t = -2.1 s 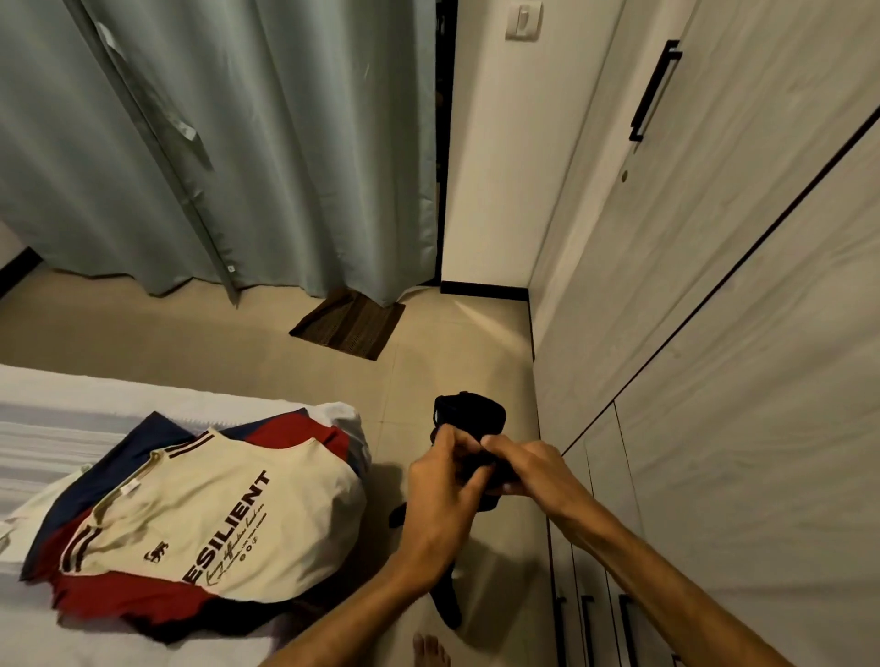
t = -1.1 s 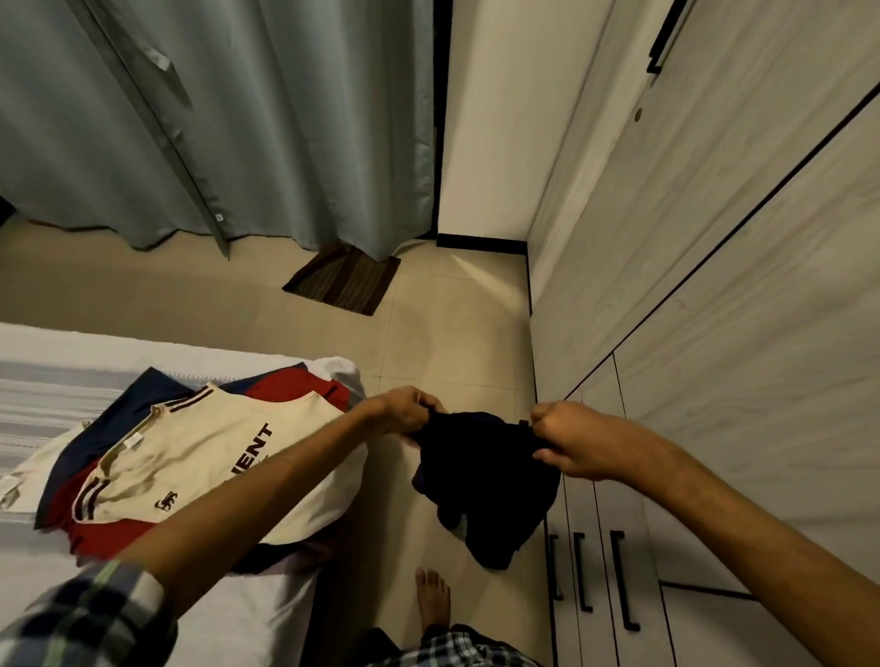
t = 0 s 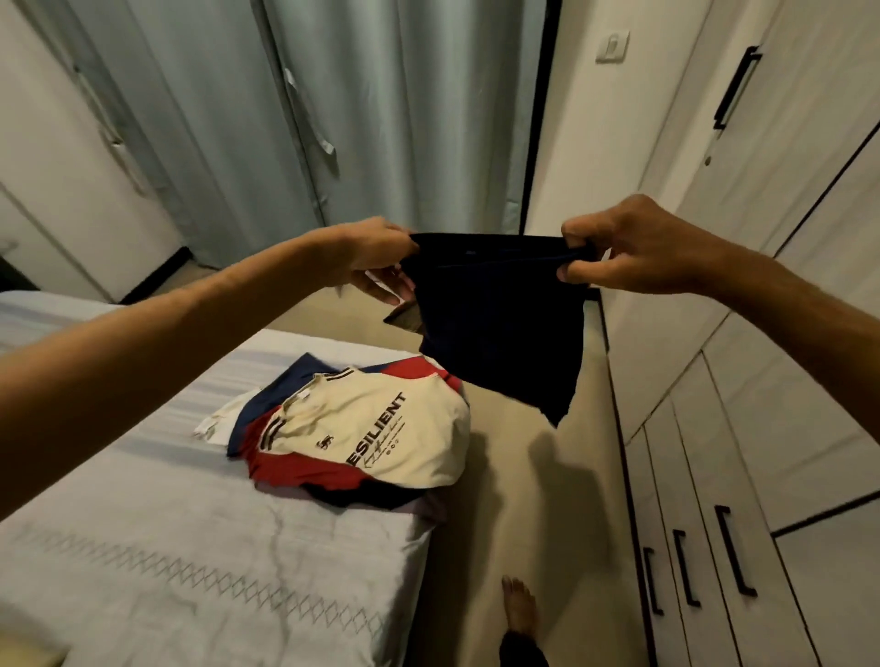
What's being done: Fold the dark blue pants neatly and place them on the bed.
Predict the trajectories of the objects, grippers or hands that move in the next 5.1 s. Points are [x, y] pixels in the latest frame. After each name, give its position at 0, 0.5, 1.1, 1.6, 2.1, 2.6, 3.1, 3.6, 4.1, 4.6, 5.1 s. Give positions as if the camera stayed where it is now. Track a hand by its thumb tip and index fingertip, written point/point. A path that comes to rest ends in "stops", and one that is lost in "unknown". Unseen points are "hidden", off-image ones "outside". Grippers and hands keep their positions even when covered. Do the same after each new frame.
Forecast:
dark blue pants: [502, 323] [318, 422] [392, 335] [230, 326] outside outside outside outside outside outside outside
left hand: [410, 254]/[424, 266] [139, 220]/[149, 253] [336, 216]/[359, 221] outside outside outside outside outside outside outside outside
right hand: [561, 270]/[578, 269] [362, 217]/[374, 232] [406, 126]/[402, 130] outside outside outside outside [221, 561]/[209, 541] [254, 509]/[263, 493] [235, 522]/[253, 504] outside

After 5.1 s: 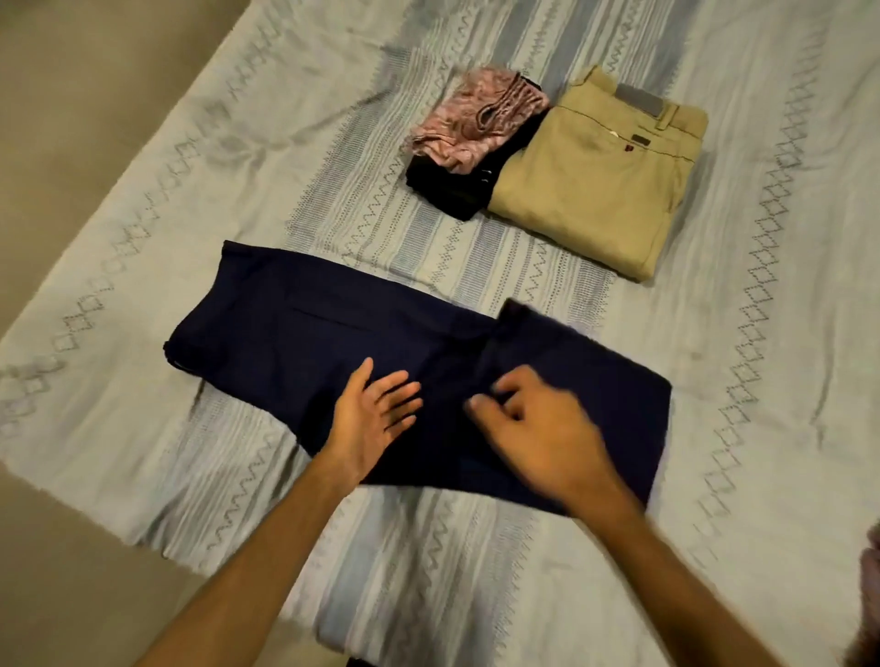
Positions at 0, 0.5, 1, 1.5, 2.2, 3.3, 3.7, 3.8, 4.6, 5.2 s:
dark blue pants: [433, 378] [413, 369] [414, 383] [402, 376] [390, 372] [346, 322] [388, 352] [382, 370] [439, 311] [579, 193]
left hand: [375, 364]/[411, 379] [468, 412]/[443, 415] [444, 423]/[416, 432] [481, 409]/[480, 355] [376, 366]/[388, 349] [219, 290]/[222, 254] [212, 303]/[215, 282] [209, 313]/[227, 322] [383, 225]/[377, 200] [569, 151]/[568, 80]
right hand: [477, 402]/[501, 403] [585, 453]/[613, 452] [601, 428]/[606, 431] [614, 436]/[613, 436] [394, 291]/[423, 323] [370, 305]/[394, 284] [464, 434]/[432, 399] [472, 465]/[444, 425] [516, 351]/[545, 323] [589, 276]/[577, 303]

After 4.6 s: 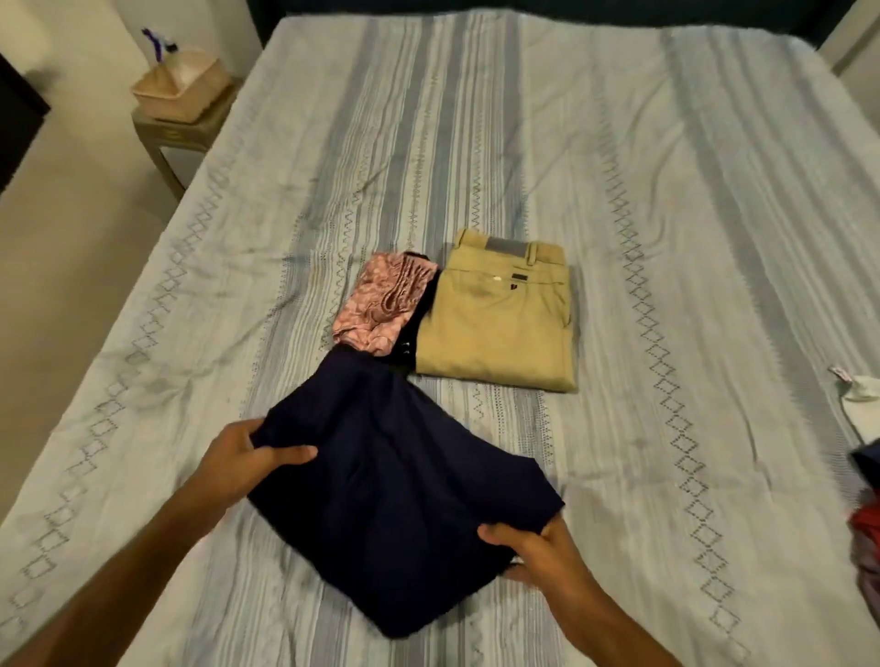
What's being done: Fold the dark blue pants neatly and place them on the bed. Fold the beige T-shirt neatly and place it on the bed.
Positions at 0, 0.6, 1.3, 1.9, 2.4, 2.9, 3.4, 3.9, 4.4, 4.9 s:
dark blue pants: [399, 488] [491, 324] stops
left hand: [322, 461]/[310, 433] [462, 319]/[441, 265] [539, 513]/[520, 479] outside outside outside outside unknown
right hand: [480, 534]/[497, 491] [519, 419]/[519, 437] [604, 595]/[601, 592] outside outside outside outside unknown

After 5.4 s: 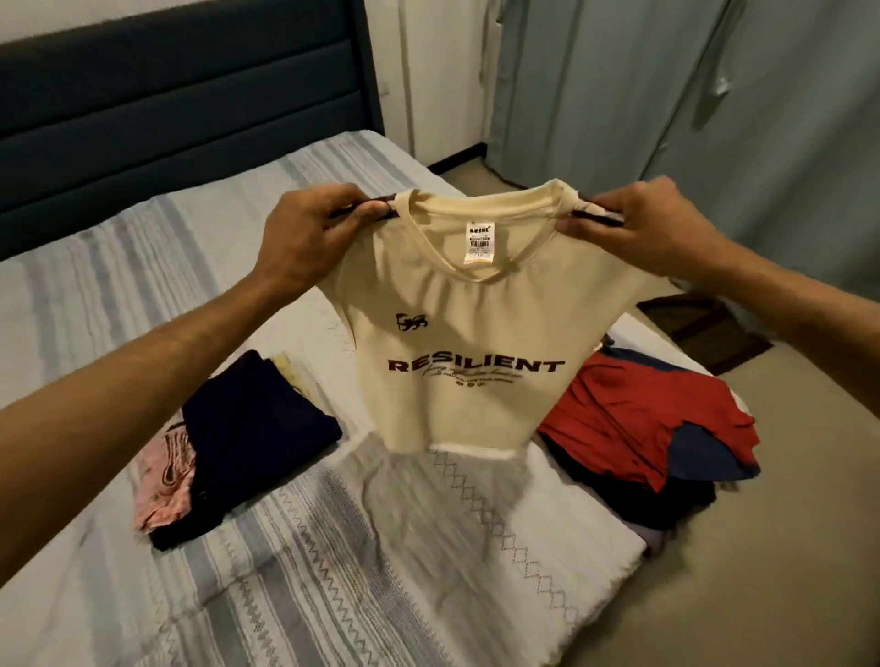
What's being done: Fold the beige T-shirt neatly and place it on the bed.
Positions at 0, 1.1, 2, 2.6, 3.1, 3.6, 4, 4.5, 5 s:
beige sleeveless printed T-shirt: [467, 351] [341, 648] [329, 640] [338, 641] [365, 625] [386, 634] [393, 643] [386, 651] [380, 654]
left hand: [382, 201]/[376, 205] outside outside outside outside outside outside outside outside
right hand: [567, 221]/[575, 224] outside [467, 639]/[471, 647] [474, 649]/[474, 649] [530, 578]/[532, 573] [553, 608]/[557, 605] [558, 612]/[560, 607] [556, 606]/[563, 607] [557, 616]/[560, 607]

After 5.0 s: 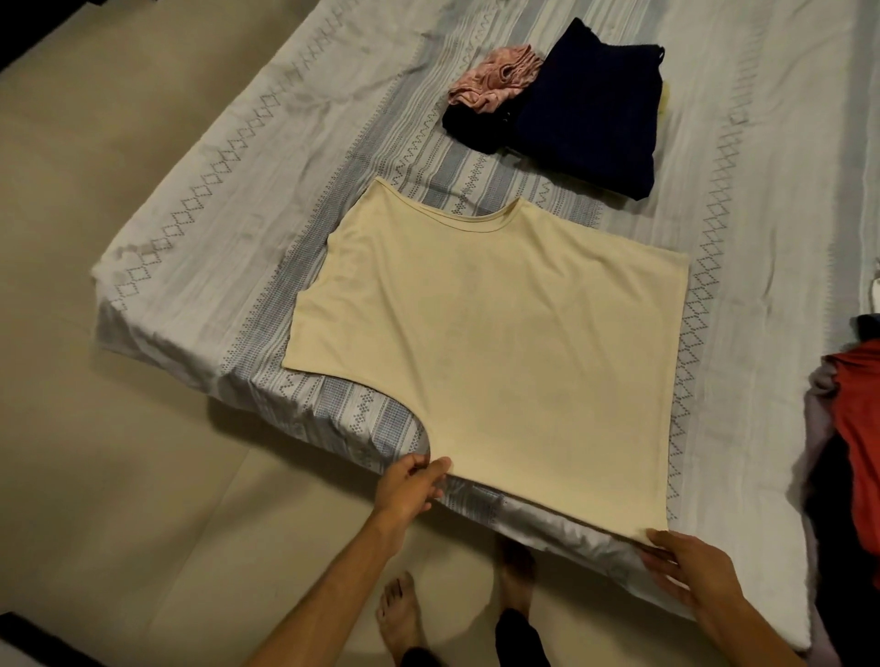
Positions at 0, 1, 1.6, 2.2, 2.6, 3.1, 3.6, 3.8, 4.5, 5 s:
beige sleeveless printed T-shirt: [502, 351] [511, 314] [512, 312] [485, 300] [476, 296] [481, 292] [491, 283] [495, 283] [512, 300] [513, 299]
left hand: [446, 463]/[440, 467] [470, 373]/[445, 368] [319, 371]/[323, 363] [301, 336]/[303, 332] [309, 356]/[304, 336] [305, 345]/[312, 336] [320, 292]/[304, 303] [320, 291]/[313, 295] [423, 331]/[424, 315] [539, 406]/[551, 389]
right hand: [649, 541]/[655, 542] [671, 420]/[678, 441] [659, 433]/[678, 427] [425, 404]/[429, 373] [391, 391]/[413, 361] [494, 389]/[503, 368] [510, 347]/[526, 325] [537, 348]/[539, 319] [692, 379]/[684, 381] [676, 369]/[679, 381]

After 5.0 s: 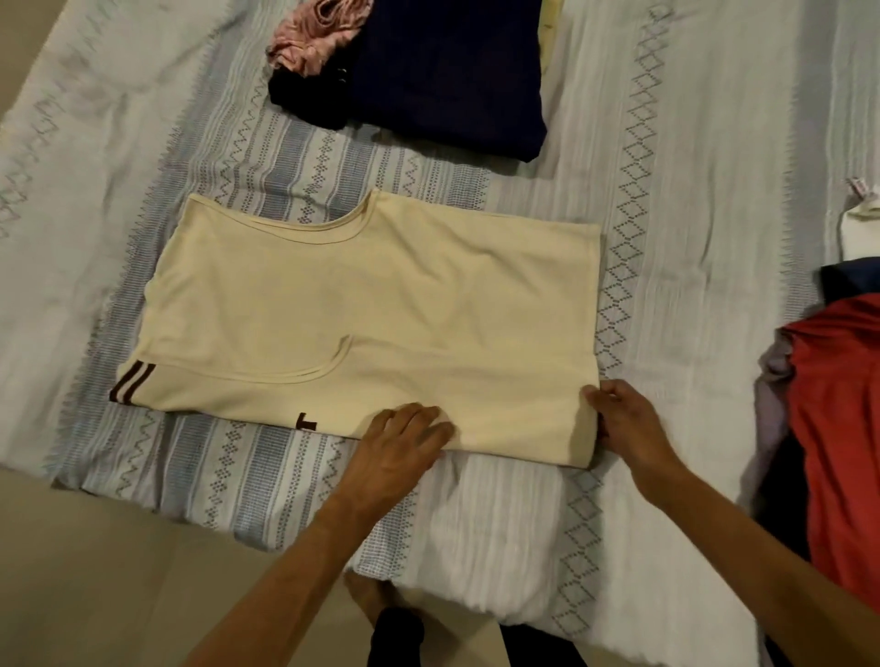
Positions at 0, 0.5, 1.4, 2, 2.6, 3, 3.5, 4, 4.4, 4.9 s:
beige sleeveless printed T-shirt: [378, 330] [384, 334] [364, 328] [343, 314] [372, 360] [369, 356] [356, 348] [347, 343] [354, 353] [363, 354]
left hand: [430, 454]/[442, 431] [407, 454]/[430, 423] [222, 231]/[229, 193] [177, 227]/[175, 221] [163, 283]/[147, 264] [164, 249]/[168, 258] [169, 237]/[156, 233] [185, 226]/[159, 213] [371, 366]/[391, 341] [334, 352]/[368, 336]
right hand: [585, 389]/[590, 404] [567, 422]/[564, 432] [530, 266]/[543, 215] [526, 244]/[539, 239] [571, 365]/[580, 348] [565, 321]/[594, 324] [579, 289]/[594, 306] [499, 368]/[500, 350] [560, 363]/[552, 352] [564, 392]/[564, 369]

